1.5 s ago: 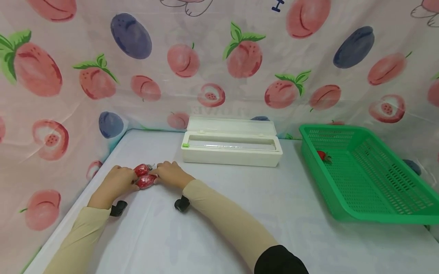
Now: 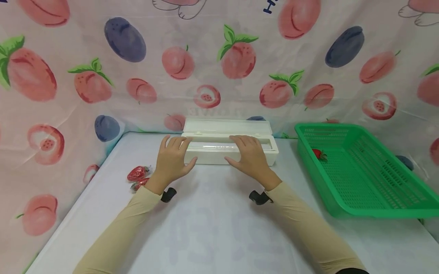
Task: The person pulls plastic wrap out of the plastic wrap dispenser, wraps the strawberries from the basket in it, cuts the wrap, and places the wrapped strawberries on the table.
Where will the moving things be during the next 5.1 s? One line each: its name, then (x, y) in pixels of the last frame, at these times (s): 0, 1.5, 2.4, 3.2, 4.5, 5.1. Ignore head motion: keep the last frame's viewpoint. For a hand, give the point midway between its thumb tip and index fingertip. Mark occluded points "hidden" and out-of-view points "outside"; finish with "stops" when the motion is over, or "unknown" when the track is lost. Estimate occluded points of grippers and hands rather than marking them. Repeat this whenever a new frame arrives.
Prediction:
clear plastic wrap sheet: (224, 147) (229, 148) (230, 146) (231, 139) (231, 129) (231, 126)
left hand: (195, 148) (208, 149) (201, 142) (197, 136) (187, 112) (185, 104)
right hand: (229, 148) (254, 150) (266, 143) (270, 128) (276, 112) (280, 107)

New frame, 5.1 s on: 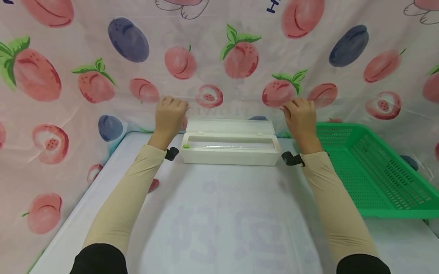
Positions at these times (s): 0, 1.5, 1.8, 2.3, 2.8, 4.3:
clear plastic wrap sheet: (234, 126) (237, 142) (235, 166) (235, 182) (233, 182) (230, 183)
left hand: (188, 104) (183, 138) (188, 174) (193, 203) (192, 208) (186, 144)
right hand: (283, 106) (298, 137) (296, 178) (285, 204) (278, 209) (233, 153)

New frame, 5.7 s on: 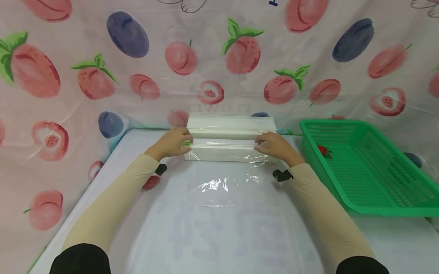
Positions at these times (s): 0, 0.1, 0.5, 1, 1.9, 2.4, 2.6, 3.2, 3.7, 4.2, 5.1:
red strawberry with green leaves: (324, 151) (324, 151) (324, 151) (324, 151) (324, 151) (324, 151) (324, 151) hidden hidden (322, 147) (335, 128)
left hand: (193, 147) (194, 146) (202, 137) (194, 144) (191, 148) stops
right hand: (256, 146) (258, 145) (281, 118) (322, 124) (328, 137) (321, 144) (318, 146) (314, 147) (313, 148) (323, 146) (338, 124)

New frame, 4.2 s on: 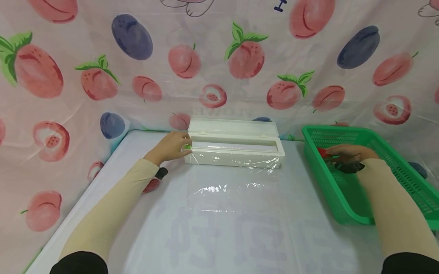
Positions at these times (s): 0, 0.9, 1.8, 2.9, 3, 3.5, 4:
red strawberry with green leaves: (324, 154) (338, 135) (270, 152) (237, 192) (237, 194) (235, 197) (234, 197)
right hand: (326, 152) (342, 131) (270, 149) (237, 188) (237, 189) (236, 192) (235, 192)

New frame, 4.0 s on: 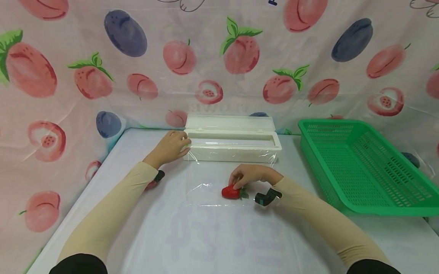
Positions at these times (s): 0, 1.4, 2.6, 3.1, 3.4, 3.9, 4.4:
left hand: (191, 147) (197, 149) (202, 199) (203, 189) (205, 181) (204, 174) (205, 183)
right hand: (233, 188) (246, 177) (265, 203) (265, 197) (265, 190) (263, 185) (260, 185)

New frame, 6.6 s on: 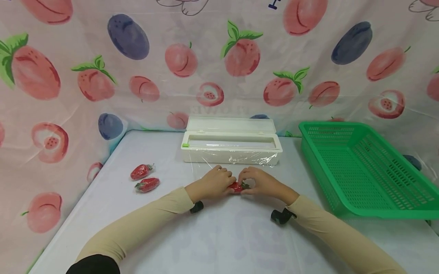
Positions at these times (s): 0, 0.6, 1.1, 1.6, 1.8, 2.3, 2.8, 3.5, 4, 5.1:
red strawberry with green leaves: (237, 187) (240, 186) (239, 182) (238, 181) (239, 180) (240, 177) (238, 176) (239, 172) (239, 171) (239, 162)
clear plastic wrap sheet: (235, 170) (236, 169) (236, 168) (236, 167) (236, 166) (236, 164) (235, 163) (235, 162) (236, 160) (236, 155)
left hand: (234, 187) (239, 183) (236, 180) (235, 179) (236, 179) (235, 176) (235, 174) (231, 169) (234, 172) (235, 162)
right hand: (241, 190) (242, 187) (243, 182) (244, 181) (242, 182) (243, 178) (241, 176) (242, 174) (242, 173) (243, 162)

